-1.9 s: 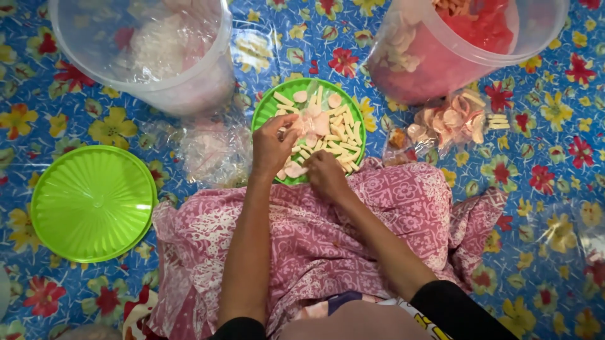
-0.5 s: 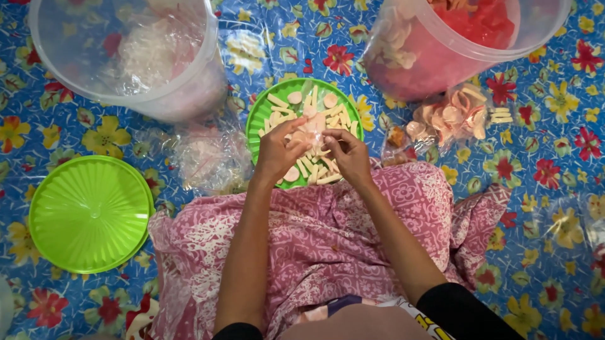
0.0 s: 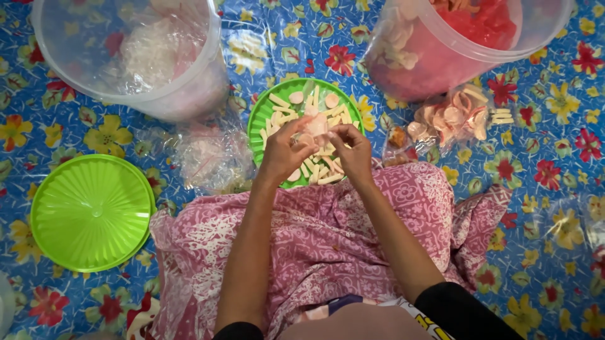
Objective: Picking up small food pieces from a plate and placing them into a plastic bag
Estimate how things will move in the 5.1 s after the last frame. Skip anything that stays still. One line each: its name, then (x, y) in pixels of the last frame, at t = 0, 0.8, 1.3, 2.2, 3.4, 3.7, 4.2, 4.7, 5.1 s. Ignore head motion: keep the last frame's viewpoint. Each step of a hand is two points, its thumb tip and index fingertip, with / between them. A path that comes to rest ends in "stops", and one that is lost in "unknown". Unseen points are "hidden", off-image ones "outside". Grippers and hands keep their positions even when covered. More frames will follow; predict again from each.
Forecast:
small clear plastic bag: (314, 131) (312, 152) (312, 159) (332, 165) hidden hidden hidden hidden hidden
left hand: (319, 149)/(312, 116) (319, 153)/(317, 142) (315, 150)/(315, 144) (317, 143)/(317, 141) (284, 133)/(286, 124) (239, 126)/(238, 117) (221, 144)/(219, 137) (224, 170)/(215, 155) (232, 141)/(232, 135)
right hand: (329, 132)/(331, 129) (321, 153)/(322, 152) (325, 155)/(325, 150) (343, 162)/(344, 165) (388, 156)/(394, 143) (382, 159)/(385, 147) (367, 166)/(365, 162) (356, 174)/(356, 171) (351, 174)/(351, 169)

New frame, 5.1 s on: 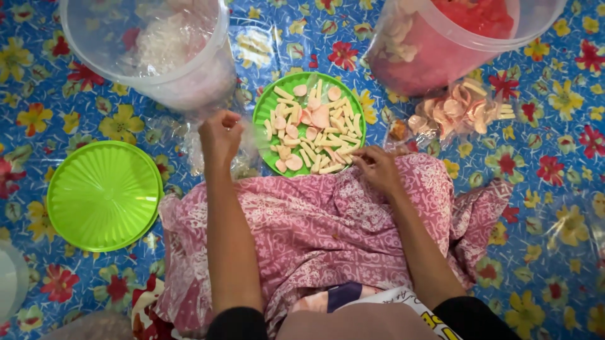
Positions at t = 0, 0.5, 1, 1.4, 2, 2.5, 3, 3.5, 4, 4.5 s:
small clear plastic bag: (240, 142) (324, 153) (327, 149) (335, 149) (330, 149) (331, 157) (324, 155) (330, 161) stops
left hand: (238, 126)/(238, 121) (313, 144)/(308, 141) (314, 147)/(311, 132) (251, 134)/(245, 114) (320, 149)/(321, 147) (327, 154)/(318, 143) (313, 141)/(307, 123) (339, 154)/(337, 152) (333, 154)/(330, 155) (332, 158)/(328, 158)
right hand: (352, 161)/(352, 156) (336, 164)/(338, 160) (342, 157)/(343, 152) (344, 152)/(347, 147) (344, 153)/(346, 151) (344, 153)/(347, 154) (339, 157)/(338, 155) (336, 158)/(336, 156) (335, 158)/(338, 157) (342, 161)/(337, 156)

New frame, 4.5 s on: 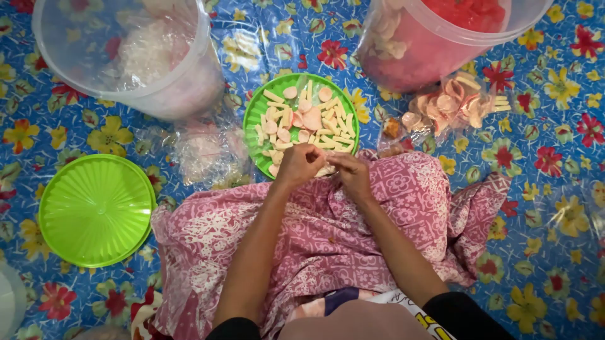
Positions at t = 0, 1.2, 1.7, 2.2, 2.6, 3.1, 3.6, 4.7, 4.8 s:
small clear plastic bag: (323, 166) (320, 161) (322, 160) (284, 119) (278, 114) (286, 121) (294, 131) (308, 144) (312, 145)
left hand: (323, 161)/(320, 161) (320, 167)/(321, 150) (318, 165)/(319, 152) (273, 117)/(269, 116) (270, 112)/(266, 111) (275, 119)/(271, 116) (283, 127)/(279, 123) (301, 143)/(300, 138) (309, 148)/(306, 137)
right hand: (333, 163)/(329, 159) (329, 165)/(326, 157) (333, 166)/(327, 157) (323, 128)/(317, 119) (300, 126)/(297, 115) (297, 139)/(299, 124) (307, 132)/(308, 125) (321, 145)/(323, 137) (322, 145)/(323, 137)

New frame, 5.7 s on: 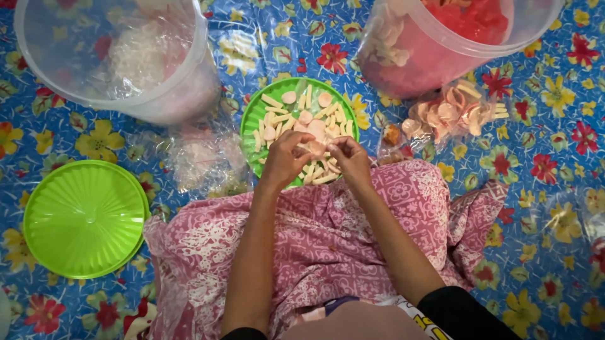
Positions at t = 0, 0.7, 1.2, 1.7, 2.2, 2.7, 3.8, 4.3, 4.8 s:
small clear plastic bag: (315, 146) (309, 136) (276, 129) (287, 129) (313, 137) (314, 139) (320, 150) (316, 145) (273, 123)
left hand: (314, 158)/(315, 138) (304, 148)/(301, 131) (273, 134)/(263, 120) (286, 136)/(277, 122) (304, 145)/(300, 130) (306, 145)/(301, 131) (314, 155)/(313, 134) (314, 154)/(313, 132) (269, 125)/(250, 106)
right hand: (330, 148)/(331, 144) (319, 145)/(324, 136) (287, 188)/(285, 172) (303, 166)/(302, 160) (329, 143)/(330, 133) (330, 146)/(332, 135) (339, 149)/(341, 148) (337, 142)/(341, 139) (311, 154)/(309, 146)

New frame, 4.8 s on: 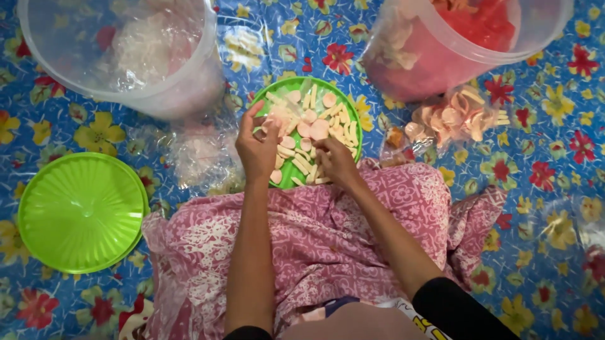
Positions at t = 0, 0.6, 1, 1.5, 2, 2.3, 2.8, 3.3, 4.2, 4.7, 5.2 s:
small clear plastic bag: (280, 119) (293, 121) (313, 130) (315, 136) (318, 140) (319, 141) (316, 150) (314, 163) (323, 176) stops
left hand: (275, 121)/(257, 102) (286, 127)/(273, 105) (303, 140)/(296, 115) (306, 149)/(305, 125) (314, 154)/(313, 128) (319, 154)/(315, 128) (320, 159)/(319, 138) (320, 157)/(319, 150) (331, 170)/(331, 165) (326, 164)/(321, 165) (322, 154)/(317, 164)
right hand: (315, 152)/(312, 145) (306, 146)/(310, 140) (339, 130)/(344, 126) (338, 139)/(345, 135) (329, 144)/(336, 134) (332, 146)/(339, 135) (323, 159)/(330, 141) (325, 165)/(334, 144) (334, 171)/(334, 167) (331, 171)/(333, 171) (335, 167)/(335, 172)

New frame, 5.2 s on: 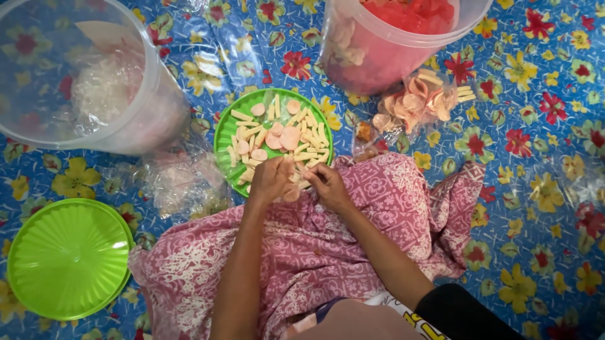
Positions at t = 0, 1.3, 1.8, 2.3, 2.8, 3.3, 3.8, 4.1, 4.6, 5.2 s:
small clear plastic bag: hidden hidden hidden (265, 178) (292, 178) (295, 179) (297, 187) (298, 188) (296, 180) (302, 189)
left hand: (289, 163)/(287, 174) (163, 156)/(169, 150) (208, 168)/(189, 167) (249, 169)/(251, 163) (279, 171)/(278, 170) (284, 166)/(283, 165) (293, 176)/(289, 170) (303, 194)/(302, 173) (285, 173)/(281, 155) (307, 183)/(303, 179)
right hand: (304, 174)/(307, 178) (344, 156)/(338, 148) (339, 158)/(336, 151) (326, 173)/(318, 164) (312, 180)/(312, 181) (311, 179)/(313, 179) (317, 169)/(312, 166) (305, 186)/(304, 177) (308, 177)/(308, 175) (305, 182)/(305, 180)

